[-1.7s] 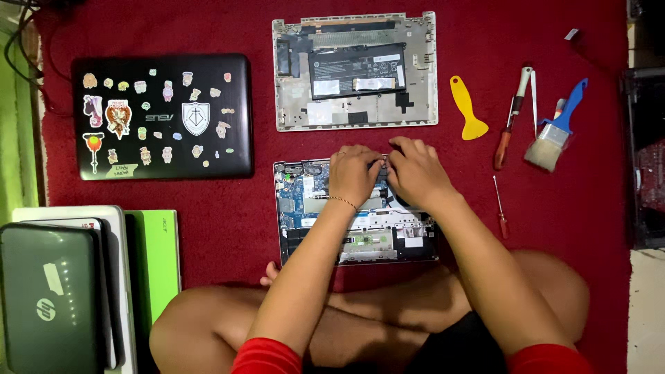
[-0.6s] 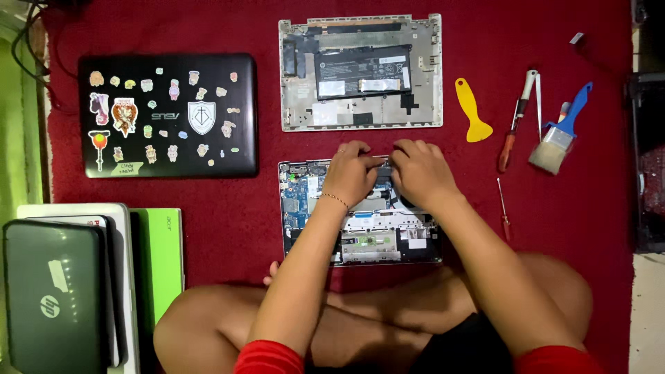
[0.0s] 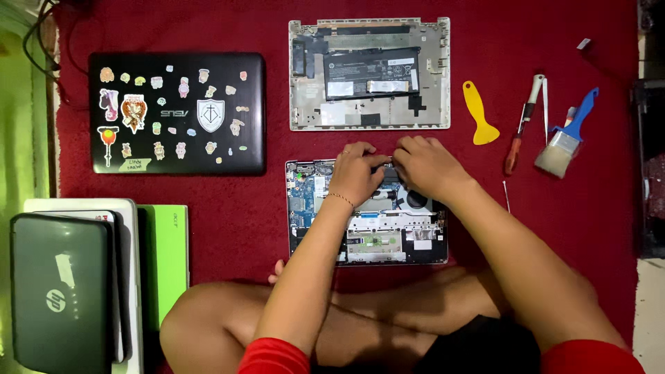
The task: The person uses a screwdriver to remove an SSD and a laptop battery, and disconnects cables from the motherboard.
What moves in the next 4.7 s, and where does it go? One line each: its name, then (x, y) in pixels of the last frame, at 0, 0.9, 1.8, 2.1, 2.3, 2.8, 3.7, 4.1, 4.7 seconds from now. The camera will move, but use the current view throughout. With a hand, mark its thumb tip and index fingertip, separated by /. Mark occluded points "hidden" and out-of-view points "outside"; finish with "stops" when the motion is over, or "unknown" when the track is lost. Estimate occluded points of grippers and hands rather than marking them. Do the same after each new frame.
left hand: (381, 171)/(386, 160) (381, 173)/(386, 164) (385, 171)/(388, 163) (384, 174)/(387, 164) (381, 178)/(385, 164) (364, 183)/(363, 167) (375, 166)/(374, 161) stops
right hand: (400, 169)/(397, 160) (402, 170)/(402, 159) (404, 155)/(405, 151) (432, 140)/(436, 132) (433, 142)/(436, 128) (422, 173)/(426, 152) (420, 157)/(426, 153) (411, 176)/(413, 158) (408, 169)/(409, 158)

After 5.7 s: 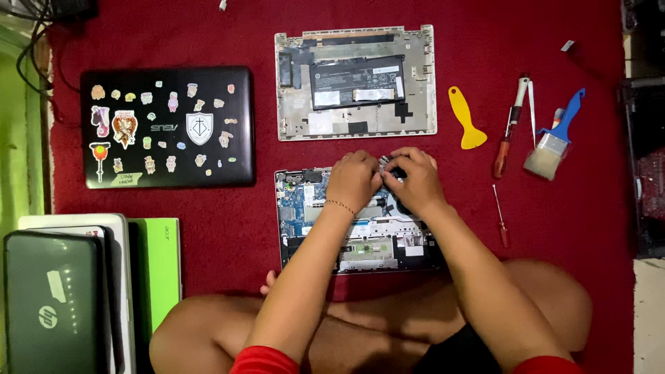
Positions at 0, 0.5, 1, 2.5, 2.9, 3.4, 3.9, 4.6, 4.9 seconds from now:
left hand: (379, 176)/(375, 173) (378, 175)/(375, 170) (377, 174)/(375, 173) (371, 175)/(370, 166) (376, 176)/(375, 170) (375, 171)/(378, 167) (374, 184)/(384, 168) (366, 183)/(373, 170) (363, 177)/(364, 166)
right hand: (385, 175)/(389, 171) (386, 174)/(389, 169) (385, 174)/(389, 169) (385, 175)/(379, 169) (397, 168)/(393, 151) (396, 169)/(394, 148) (396, 169)/(393, 147) (396, 169)/(393, 145) (388, 175)/(388, 153)

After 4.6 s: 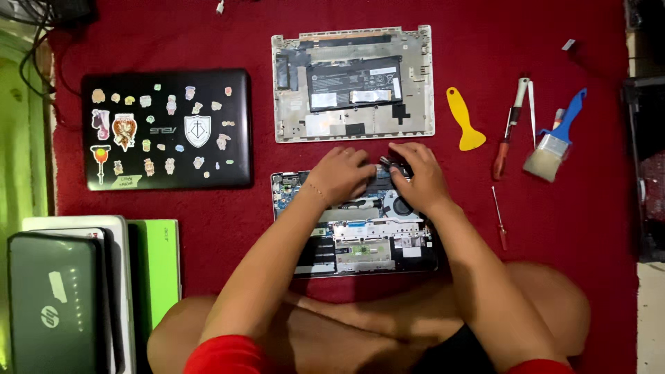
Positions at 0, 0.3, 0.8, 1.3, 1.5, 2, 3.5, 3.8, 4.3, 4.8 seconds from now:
long black speaker bar: (359, 171) (357, 170) (354, 168) (353, 168) (353, 164) (356, 100) (354, 86) stops
black and silver precision screwdriver: hidden hidden hidden (355, 199) (355, 199) (355, 199) (340, 215) (343, 210) (374, 234) (359, 236)
left hand: (364, 184)/(371, 172) (361, 179)/(361, 168) (358, 170)/(363, 163) (355, 172)/(362, 165) (353, 166)/(358, 158) (305, 114)/(300, 94) (294, 216)/(279, 196) (288, 216)/(272, 194) (292, 211)/(294, 189) (290, 206)/(286, 177)
right hand: (394, 171)/(390, 146) (385, 176)/(385, 155) (387, 166)/(391, 145) (403, 151)/(405, 145) (402, 150)/(404, 140) (414, 103)/(416, 98) (359, 216)/(357, 192) (355, 210)/(357, 199) (384, 231)/(381, 220) (381, 235)/(382, 225)

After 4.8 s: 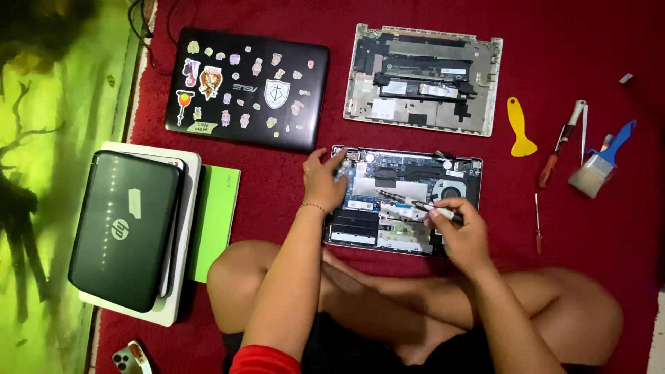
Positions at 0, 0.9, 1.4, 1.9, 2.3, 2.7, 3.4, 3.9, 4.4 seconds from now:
black and silver precision screwdriver: (421, 206) (498, 168) (501, 168) (500, 195) stops
left hand: (344, 179)/(345, 151) (328, 171)/(331, 161) (334, 172)/(331, 155) (330, 166)/(329, 151) (340, 160)/(342, 143) (340, 160)/(341, 147) (340, 163)/(344, 154) stops
right hand: (433, 214)/(435, 206) (518, 173)/(497, 187) (511, 174)/(506, 178) (504, 203)/(513, 198) (352, 177)/(351, 173) (352, 161)/(352, 158) (350, 163)/(354, 160) (355, 166)/(353, 162) (350, 161)/(353, 161)

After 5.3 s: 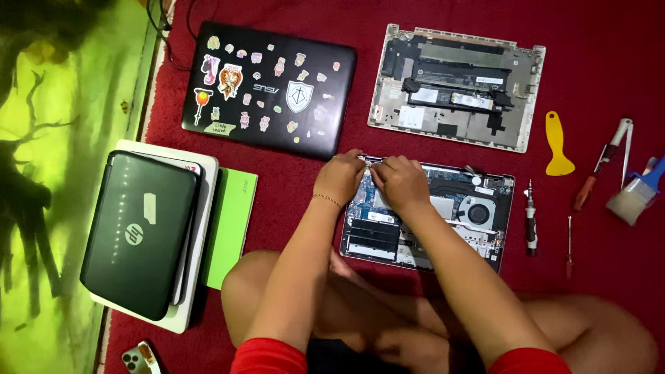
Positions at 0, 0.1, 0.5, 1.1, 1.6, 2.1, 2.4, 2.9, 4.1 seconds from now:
black and silver precision screwdriver: (531, 218) (531, 218) (531, 218) (531, 218) (531, 218) (531, 218) (537, 211) (535, 206) (527, 233)
left hand: (361, 171)/(363, 170) (363, 170)/(364, 170) (362, 160)/(365, 155) (360, 165)/(363, 154) (365, 162)/(367, 151) (396, 205)/(399, 181) (423, 244)/(425, 220) (421, 224)/(425, 216) (392, 207)/(395, 213)
right hand: (373, 173)/(376, 171) (373, 172)/(377, 172) (370, 175)/(372, 172) (367, 158)/(374, 159) (424, 166)/(424, 154) (494, 243)/(498, 224) (520, 217)/(530, 203) (523, 206)/(532, 195) (423, 219)/(426, 215)

